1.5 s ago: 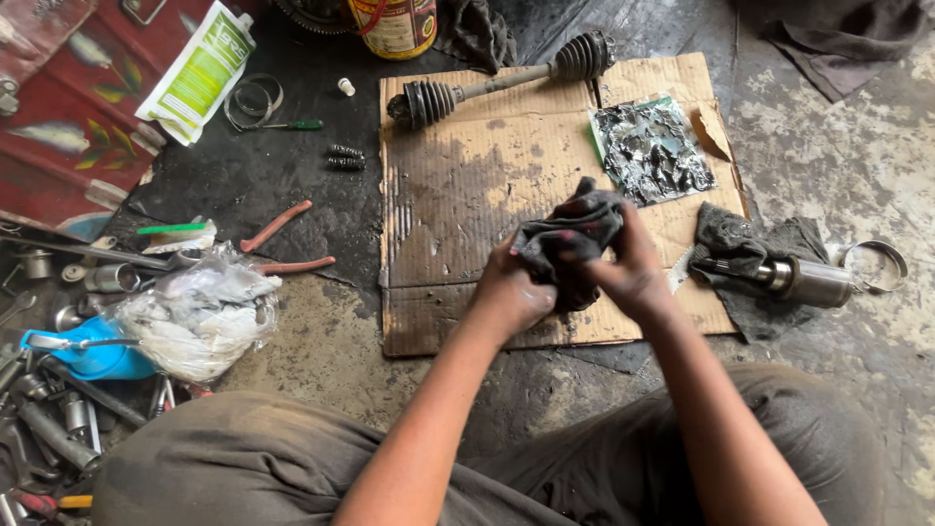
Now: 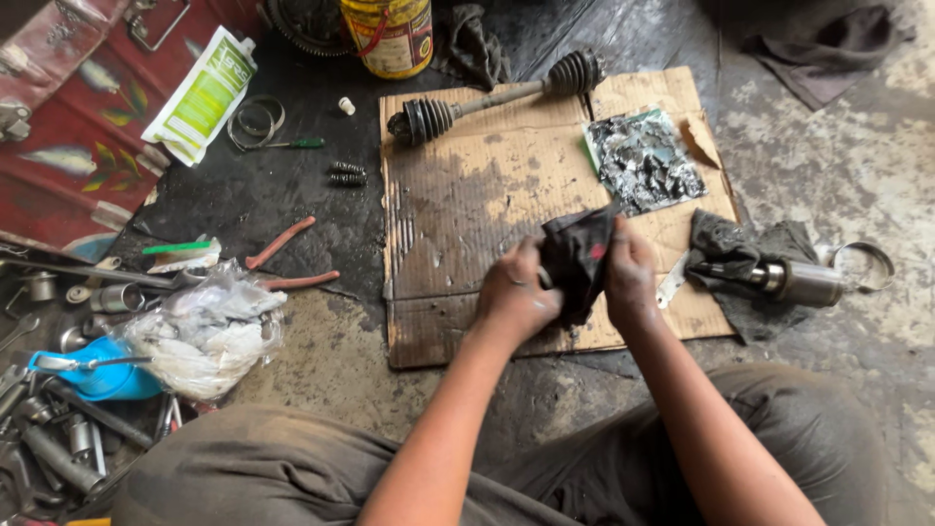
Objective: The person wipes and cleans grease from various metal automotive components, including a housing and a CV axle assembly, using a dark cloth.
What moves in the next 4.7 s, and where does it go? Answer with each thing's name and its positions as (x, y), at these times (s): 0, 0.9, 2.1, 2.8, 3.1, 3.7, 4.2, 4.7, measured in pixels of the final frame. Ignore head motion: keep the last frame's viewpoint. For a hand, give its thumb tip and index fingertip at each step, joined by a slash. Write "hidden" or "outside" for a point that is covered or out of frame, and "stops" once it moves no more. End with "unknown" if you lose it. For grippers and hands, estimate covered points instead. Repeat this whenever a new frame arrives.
cylindrical steel CV joint housing: hidden (560, 258) (554, 237) (553, 263) (544, 249) (589, 279) (570, 276) (574, 252)
dark cloth with red marks: (577, 260) (571, 270) (563, 269) (557, 281) (598, 252) (595, 255) (577, 248) (601, 282)
left hand: (551, 286)/(541, 240) (535, 293)/(540, 263) (525, 264)/(536, 242) (517, 260)/(529, 237) (509, 271)/(514, 239) (535, 290)/(561, 254) (531, 291)/(546, 247) (544, 280)/(539, 235)
right hand: (619, 219)/(593, 233) (563, 250)/(574, 234) (574, 247)/(605, 209) (576, 247)/(564, 248) (685, 206)/(666, 212) (634, 214)/(618, 222) (616, 220)/(601, 223) (659, 228)/(630, 217)

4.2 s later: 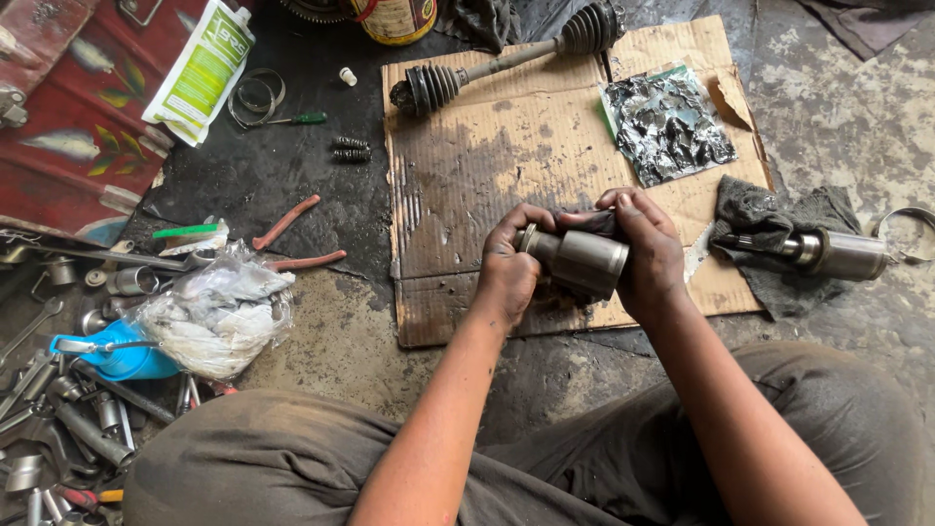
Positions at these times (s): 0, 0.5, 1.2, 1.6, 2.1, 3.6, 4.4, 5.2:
cylindrical steel CV joint housing: (580, 259) (583, 233) (572, 219) (554, 220) (563, 228) (567, 231) (612, 266) (559, 221)
dark cloth with red marks: (587, 228) (620, 261) (603, 267) (590, 264) (602, 262) (585, 269) (618, 296) (572, 289)
left hand: (540, 276)/(553, 229) (552, 264)/(546, 216) (579, 256)/(583, 254) (558, 257)/(548, 249) (562, 267)/(544, 254) (526, 241)/(533, 225) (582, 255)/(582, 254) (526, 259)/(522, 243)
right hand: (628, 196)/(612, 200) (677, 202)/(645, 192) (610, 222)/(608, 221) (597, 249)/(596, 239) (603, 215)/(605, 205) (611, 232)/(600, 224) (626, 248)/(604, 239) (604, 234)/(591, 233)

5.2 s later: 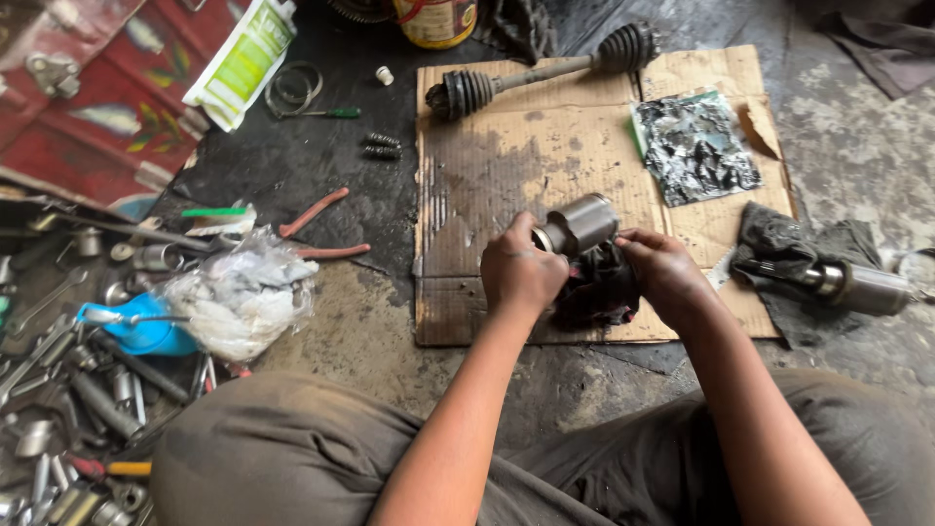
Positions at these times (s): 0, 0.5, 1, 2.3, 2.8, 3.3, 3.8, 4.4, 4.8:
cylindrical steel CV joint housing: (579, 226) (523, 217) (532, 214) (583, 201) (606, 222) (583, 225) (590, 215) (562, 213) (621, 251)
dark cloth with red marks: (596, 289) (578, 327) stops
small folded dark sandpaper strip: hidden hidden (694, 217) (567, 219) (572, 232) (563, 249) (553, 218) (600, 229) (641, 199)
left hand: (544, 261)/(540, 245) (521, 226)/(523, 240) (527, 230)/(521, 240) (541, 220)/(557, 235) (553, 229)/(565, 246) (523, 226)/(546, 254) (518, 220)/(546, 243) (509, 222)/(533, 243) (556, 214)/(588, 251)
right hand: (621, 242)/(608, 241) (580, 348)/(551, 342) (707, 230)/(712, 225) (583, 248)/(573, 224) (599, 266)/(580, 236) (590, 278)/(569, 245) (572, 277)/(554, 234) (634, 260)/(618, 242) (665, 213)/(650, 197)

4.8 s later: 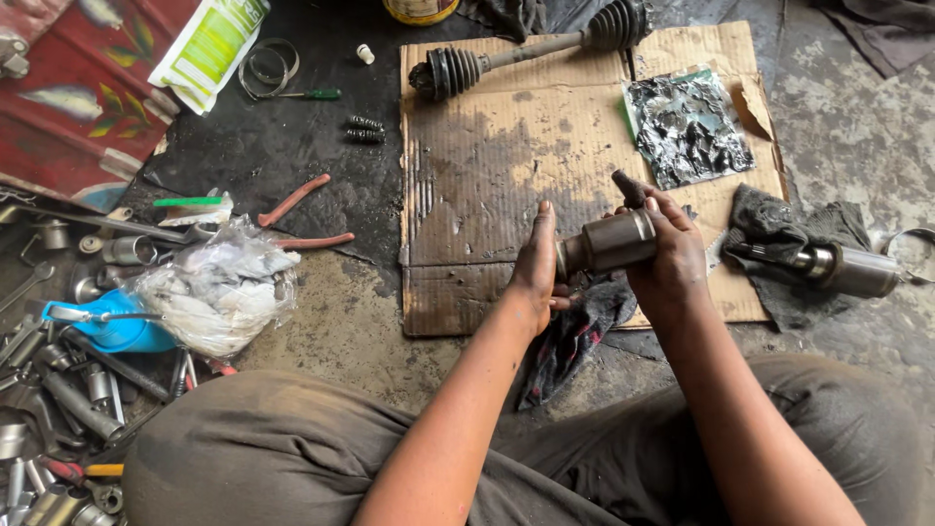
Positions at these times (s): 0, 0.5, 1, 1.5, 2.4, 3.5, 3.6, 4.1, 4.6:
cylindrical steel CV joint housing: (609, 243) (596, 220) (579, 219) (581, 231) (607, 240) (588, 244) (584, 261) (580, 230) (590, 215)
small folded dark sandpaper strip: (630, 188) (645, 173) (546, 216) (555, 226) (573, 235) hidden hidden (559, 223) (548, 193)
left hand: (543, 204)/(576, 242) (542, 209)/(544, 226) (526, 215)/(521, 234) (532, 216)/(522, 237) (562, 226)/(547, 227) (571, 252)/(575, 220) (580, 255)/(581, 225) (518, 216)/(516, 203) (516, 217)/(520, 205)
right hand: (655, 202)/(639, 186) (669, 171)/(658, 166) (558, 266)/(549, 225) (570, 283)/(556, 235) (591, 272)/(574, 234) (598, 279)/(576, 249) (592, 257)/(569, 244) (575, 270)/(564, 224) (556, 263)/(554, 197)

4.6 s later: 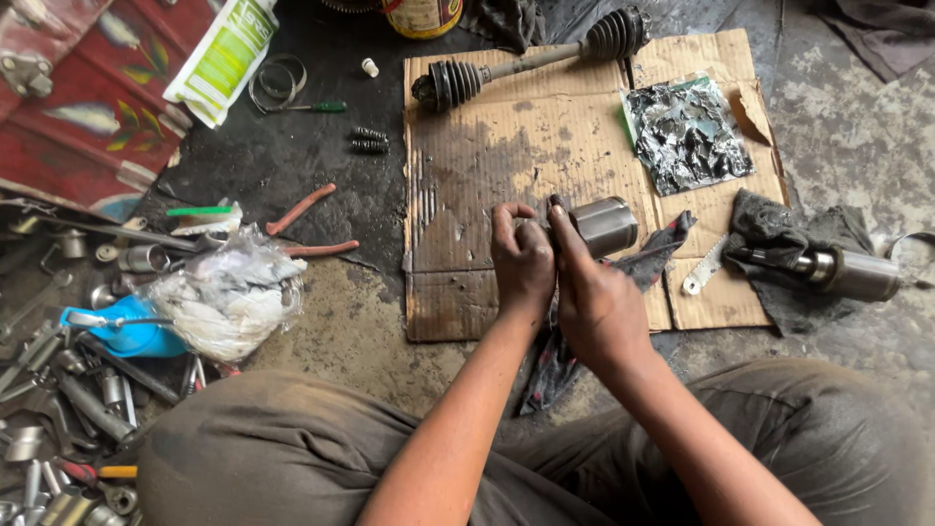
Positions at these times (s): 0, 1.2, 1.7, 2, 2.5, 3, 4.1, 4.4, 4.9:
cylindrical steel CV joint housing: (599, 229) (588, 243) (585, 244) (583, 245) (584, 244) (577, 238) (581, 230) (600, 249) (583, 235)
small folded dark sandpaper strip: (557, 207) (570, 237) (566, 229) (565, 225) (547, 224) (549, 249) (557, 237) (565, 232) (565, 260)
left hand: (526, 231)/(530, 219) (540, 220)/(528, 210) (558, 234)/(548, 221) (535, 225)/(526, 216) (515, 233)/(511, 239) (517, 244)/(520, 253) (517, 235)/(532, 241) (531, 234)/(534, 240) (524, 246)/(537, 252)
right hand: (565, 276)/(563, 211) (566, 322)/(572, 236) (568, 304)/(561, 230) (563, 313)/(562, 232) (552, 298)/(546, 225) (566, 329)/(544, 254) (571, 301)/(556, 238) (577, 309)/(563, 238) (565, 283)/(578, 259)

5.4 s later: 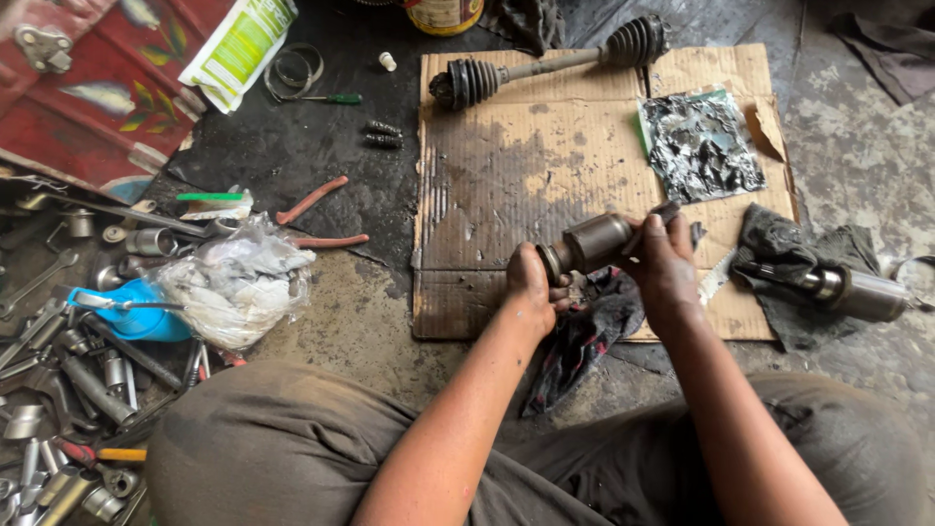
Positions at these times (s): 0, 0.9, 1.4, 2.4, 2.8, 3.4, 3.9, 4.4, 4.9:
cylindrical steel CV joint housing: (592, 244) (596, 279) (592, 257) (620, 243) (602, 216) (604, 218) (627, 220) (620, 220) (577, 231)
small folded dark sandpaper strip: (662, 215) (653, 207) (601, 266) (603, 249) (595, 238) (599, 251) (608, 231) (605, 232) (572, 244)
left hand: (532, 244)/(561, 260) (576, 318)/(557, 266) (567, 294)/(555, 258) (588, 269)/(578, 241) (577, 249)/(558, 230) (583, 250)/(562, 228) (585, 241)/(587, 221) (582, 236)/(578, 221) (568, 259)/(541, 250)
right hand: (655, 217)/(645, 215) (654, 217)/(652, 199) (585, 274)/(608, 264) (602, 273)/(609, 255) (605, 259)/(606, 238) (612, 272)/(612, 245) (613, 263)/(610, 239) (613, 258)/(613, 239) (585, 259)/(585, 244)

